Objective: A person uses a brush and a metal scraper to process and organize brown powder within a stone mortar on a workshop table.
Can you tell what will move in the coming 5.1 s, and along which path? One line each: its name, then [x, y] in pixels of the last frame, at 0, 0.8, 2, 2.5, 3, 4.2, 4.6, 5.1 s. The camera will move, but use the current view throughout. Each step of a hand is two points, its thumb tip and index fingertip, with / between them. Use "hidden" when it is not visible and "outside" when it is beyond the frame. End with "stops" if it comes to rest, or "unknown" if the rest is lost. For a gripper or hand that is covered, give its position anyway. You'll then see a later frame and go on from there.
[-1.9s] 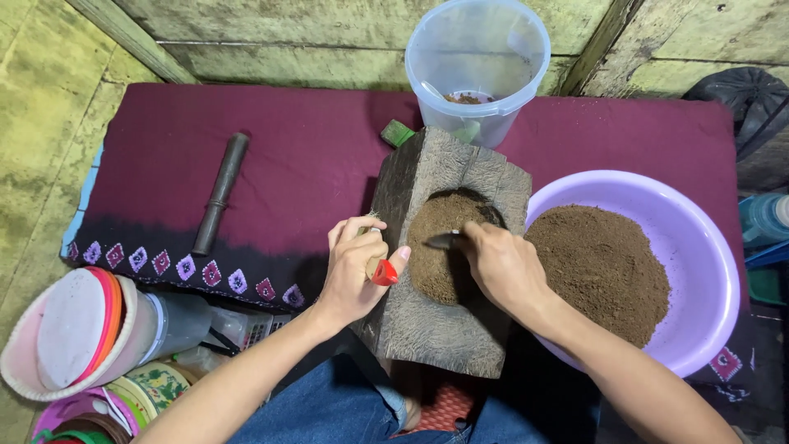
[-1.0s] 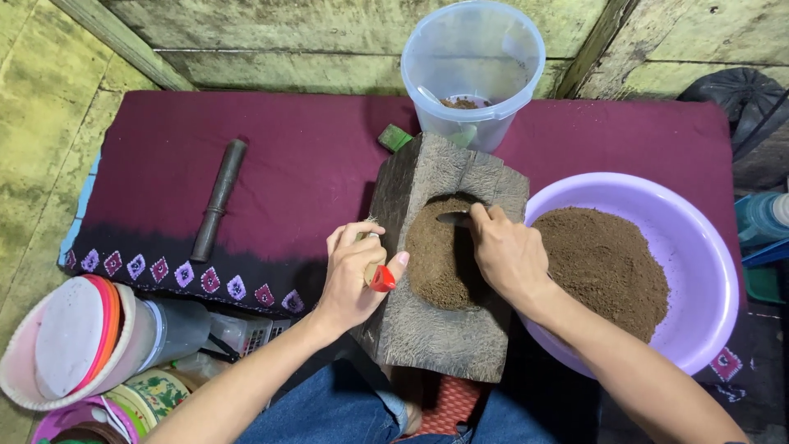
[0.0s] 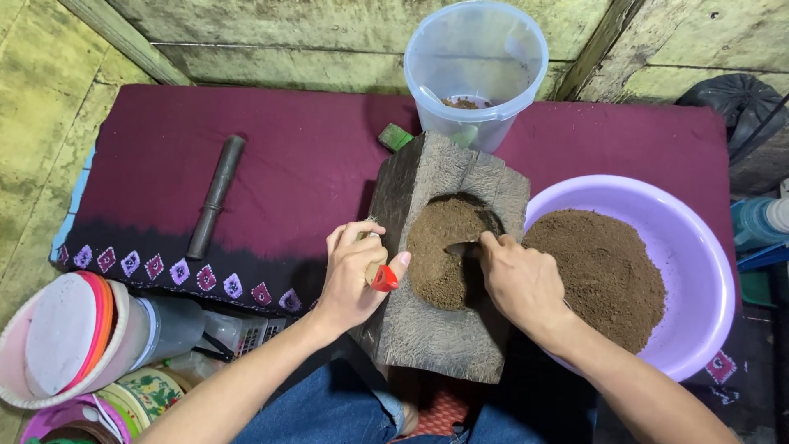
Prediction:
paintbrush with red-tipped handle: [376, 266] [375, 266] [375, 267] [375, 267] [375, 269] [420, 286] [497, 299] [511, 250]
metal spoon scraper: [469, 249] [464, 227] [482, 273] [468, 249] [469, 276] [476, 275] [527, 269] [595, 276]
left hand: [407, 257]/[376, 284] [406, 257]/[376, 284] [406, 255]/[374, 283] [406, 256]/[373, 284] [406, 256]/[372, 284] [429, 296]/[438, 253] [486, 325]/[506, 284] [464, 258]/[511, 244]
right hand: [488, 255]/[490, 254] [482, 237]/[487, 234] [510, 285]/[500, 274] [494, 255]/[492, 253] [486, 282]/[486, 287] [494, 285]/[502, 284] [528, 273]/[553, 289] [606, 291]/[611, 300]

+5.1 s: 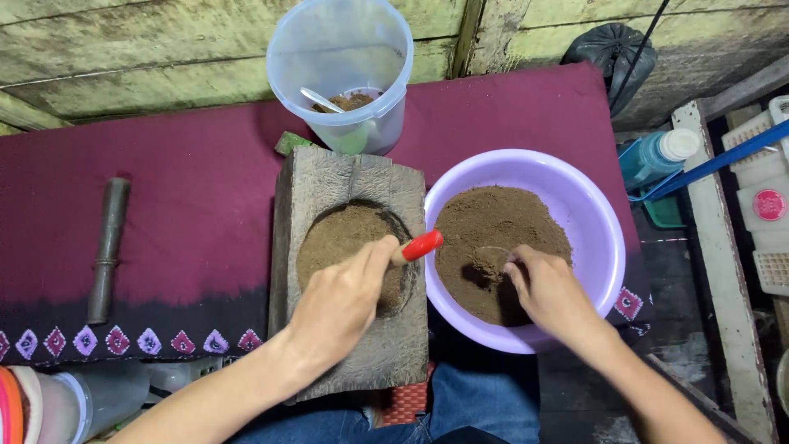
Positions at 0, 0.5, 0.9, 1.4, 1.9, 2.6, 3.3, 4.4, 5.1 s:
paintbrush with red-tipped handle: [397, 257] [388, 263] [416, 279] [420, 265] [352, 231] [227, 275] [256, 305] [275, 315] [238, 297]
metal spoon scraper: [498, 254] [484, 259] [486, 265] [508, 272] [444, 288] [333, 258] [329, 279] [368, 291] [365, 298]
left hand: [352, 275]/[394, 252] [344, 282]/[387, 248] [421, 302]/[430, 265] [430, 284]/[433, 261] [367, 243]/[351, 215] [247, 276]/[238, 269] [270, 299]/[280, 292] [290, 305]/[288, 315] [255, 291]/[262, 277]
right hand: [509, 267]/[515, 274] [504, 274]/[497, 256] [495, 275]/[496, 267] [513, 284]/[508, 275] [454, 295]/[452, 286] [363, 261]/[357, 258] [357, 278]/[350, 274] [391, 281]/[391, 282] [380, 298]/[400, 293]

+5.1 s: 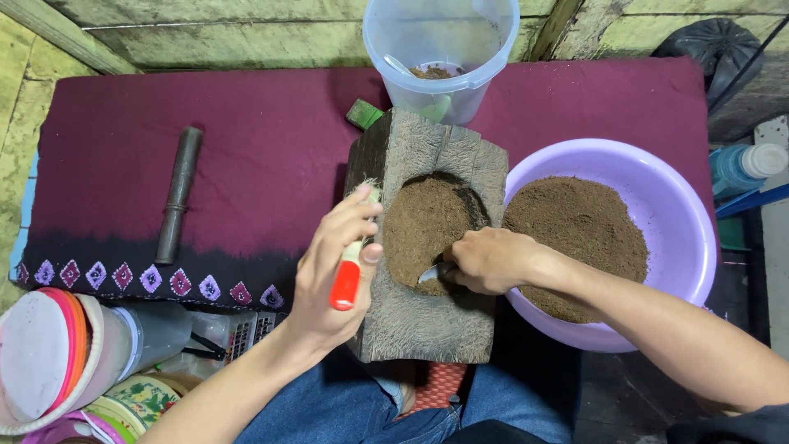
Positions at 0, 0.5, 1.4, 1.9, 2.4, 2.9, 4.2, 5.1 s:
paintbrush with red-tipped handle: [355, 247] [479, 268] [417, 264] [389, 246] stops
metal spoon scraper: [434, 274] [515, 230] [541, 220] [456, 189] [464, 208] [472, 224] [449, 205] [448, 209]
left hand: [374, 244]/[377, 231] [491, 294]/[462, 292] [449, 239]/[439, 233] [405, 240]/[400, 238] [400, 242]/[397, 241] [393, 244]/[395, 243] [389, 248]/[393, 246] [383, 248]/[391, 246]
right hand: [451, 276]/[469, 273] [522, 241]/[537, 248] [560, 228]/[556, 215] [483, 205]/[465, 187] [492, 229]/[472, 207] [502, 241]/[482, 221] [480, 212]/[459, 199] [466, 210]/[468, 202]

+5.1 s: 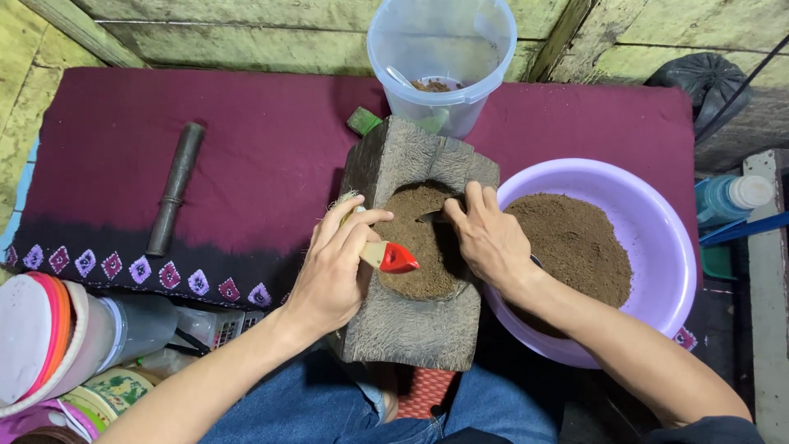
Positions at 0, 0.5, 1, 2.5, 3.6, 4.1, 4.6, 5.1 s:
paintbrush with red-tipped handle: [372, 249] [373, 249] [371, 249] [372, 249] [370, 250] [372, 247] [407, 296] [481, 294]
metal spoon scraper: [438, 217] [444, 244] [437, 233] [430, 275] [414, 282] [414, 278] [432, 271] [473, 235]
left hand: [370, 250]/[378, 249] [369, 249]/[379, 248] [372, 248]/[378, 248] [375, 247]/[379, 249] [377, 248]/[379, 250] [372, 256]/[377, 245] [373, 315]/[413, 241] [439, 321]/[480, 279]
right hand: [455, 219]/[458, 212] [463, 238]/[457, 240] [461, 226]/[458, 223] [452, 270]/[450, 266] [429, 273]/[441, 277] [426, 273]/[432, 272] [424, 283]/[452, 282] [477, 243]/[495, 250]

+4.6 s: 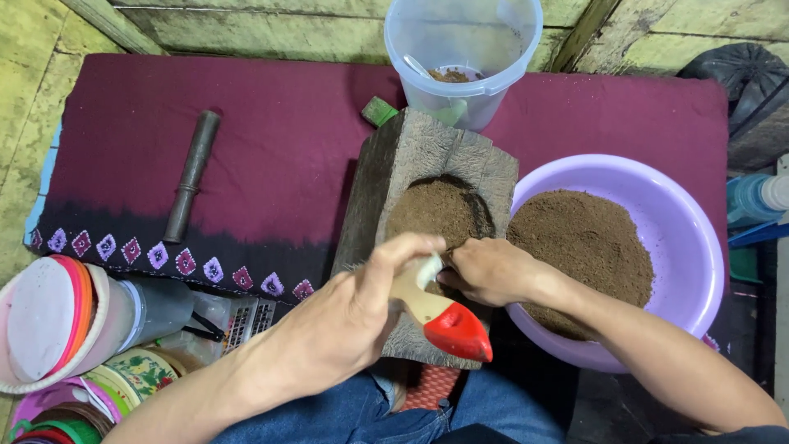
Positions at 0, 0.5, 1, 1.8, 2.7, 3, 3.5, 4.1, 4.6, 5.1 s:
paintbrush with red-tipped handle: [422, 296] [497, 294] [484, 227] [380, 266] [357, 245] [361, 250] stops
metal spoon scraper: [446, 266] [489, 232] [585, 251] [466, 278] [433, 204] [425, 252] [421, 196] [426, 198] [412, 245] [430, 187]
left hand: [386, 313]/[430, 240] [453, 320]/[497, 279] [466, 253]/[483, 216] [368, 255]/[389, 255] [362, 260]/[369, 254] [380, 252]/[370, 255] stops
right hand: [437, 279]/[466, 279] [494, 239]/[512, 247] [594, 262]/[594, 266] [494, 274]/[486, 275] [463, 217]/[453, 213] [457, 255]/[443, 249] [443, 215]/[440, 207] [450, 213]/[450, 209] [442, 253]/[435, 254] [454, 207]/[448, 205]

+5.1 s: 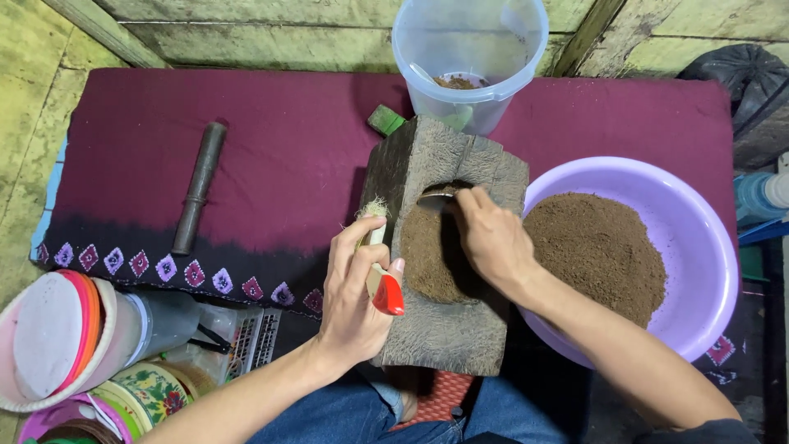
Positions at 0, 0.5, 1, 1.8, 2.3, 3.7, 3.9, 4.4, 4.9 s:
paintbrush with red-tipped handle: [377, 263] [380, 265] [378, 265] [378, 267] [373, 264] [383, 282] [388, 283] stops
metal spoon scraper: [441, 195] [423, 264] [426, 231] [427, 238] [444, 204] [448, 258] [458, 211] [445, 269] [449, 201]
left hand: [397, 261]/[387, 271] [398, 264]/[391, 267] [398, 262]/[385, 273] [397, 262]/[386, 274] [402, 265]/[384, 274] [391, 281]/[397, 284] [403, 276]/[412, 267] [418, 276]/[408, 279] [431, 287]/[398, 286]
right hand: [465, 214]/[460, 212] [443, 264]/[455, 263] [454, 232]/[442, 235] [453, 242]/[450, 245] [472, 215]/[467, 207] [487, 257]/[472, 254] [488, 222]/[484, 219] [484, 280]/[471, 277] [475, 211]/[477, 205]

